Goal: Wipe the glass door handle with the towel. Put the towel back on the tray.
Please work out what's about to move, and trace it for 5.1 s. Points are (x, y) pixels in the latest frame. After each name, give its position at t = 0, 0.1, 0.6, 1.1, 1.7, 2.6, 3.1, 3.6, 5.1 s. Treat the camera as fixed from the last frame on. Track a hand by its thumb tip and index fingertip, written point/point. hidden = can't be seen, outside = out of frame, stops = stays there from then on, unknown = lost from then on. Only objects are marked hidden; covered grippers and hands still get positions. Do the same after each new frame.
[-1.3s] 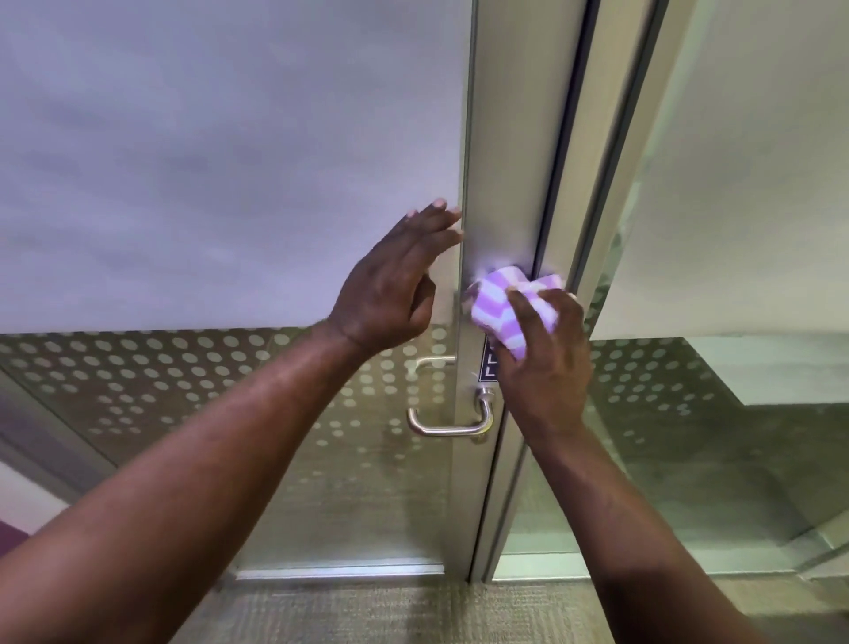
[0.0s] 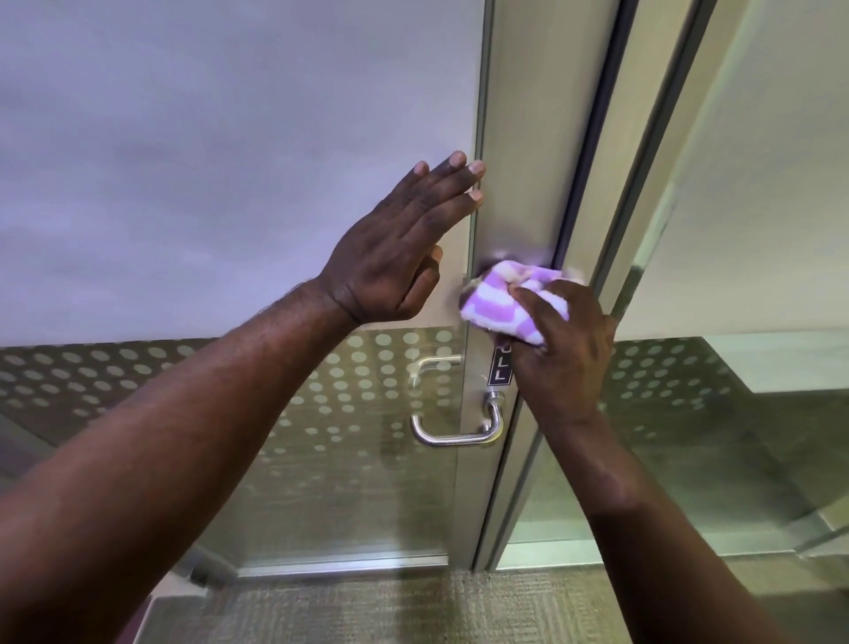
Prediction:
purple and white chevron towel: (508, 300) (507, 319) (510, 403) (472, 428) (454, 447) (436, 510) (487, 505) (643, 592) outside
left hand: (415, 245)/(466, 187) (415, 243)/(465, 187) (418, 245)/(466, 186) (421, 255)/(469, 190) (419, 259)/(469, 194) (418, 263)/(469, 205) (490, 431)/(495, 410) (643, 562)/(636, 542) outside
right hand: (508, 330)/(520, 288) (520, 348)/(517, 309) (502, 420)/(517, 393) (453, 452)/(482, 416) (458, 468)/(483, 441) (437, 511)/(411, 509) (515, 487)/(473, 474) (780, 565)/(655, 528) outside

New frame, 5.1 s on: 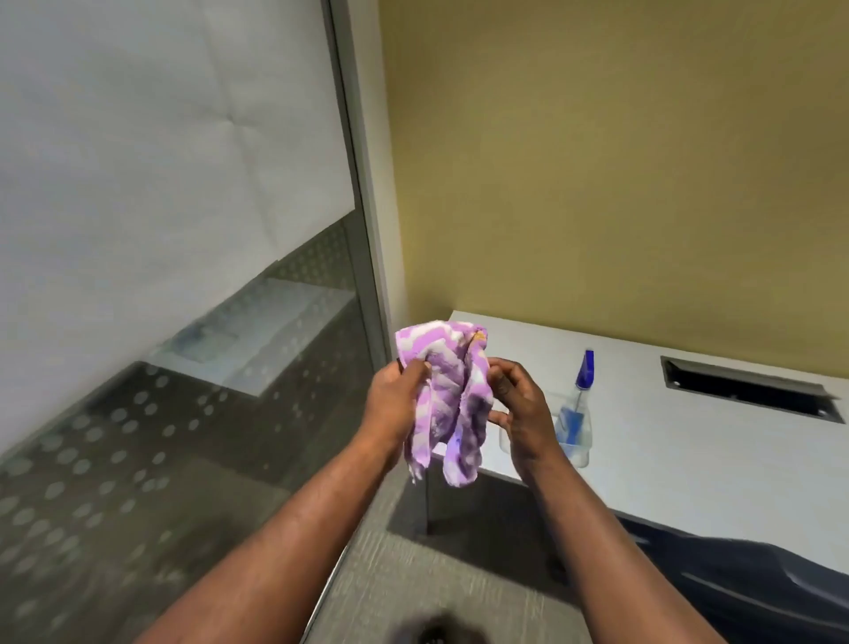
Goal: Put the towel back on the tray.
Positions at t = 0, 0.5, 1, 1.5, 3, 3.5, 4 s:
purple and white chevron towel: (446, 396) (484, 343) (509, 298) (510, 293) (522, 386) (532, 398) (536, 402)
left hand: (428, 365)/(440, 371) (437, 305)/(445, 272) (493, 273)/(499, 274) (494, 283)/(484, 247) (519, 359)/(519, 352) (537, 385)/(537, 380) (527, 410)/(524, 410)
right hand: (479, 369)/(474, 369) (513, 316)/(516, 308) (578, 257)/(534, 269) (529, 310)/(546, 276) (527, 388)/(531, 399) (538, 411)/(544, 391) (521, 417)/(530, 397)

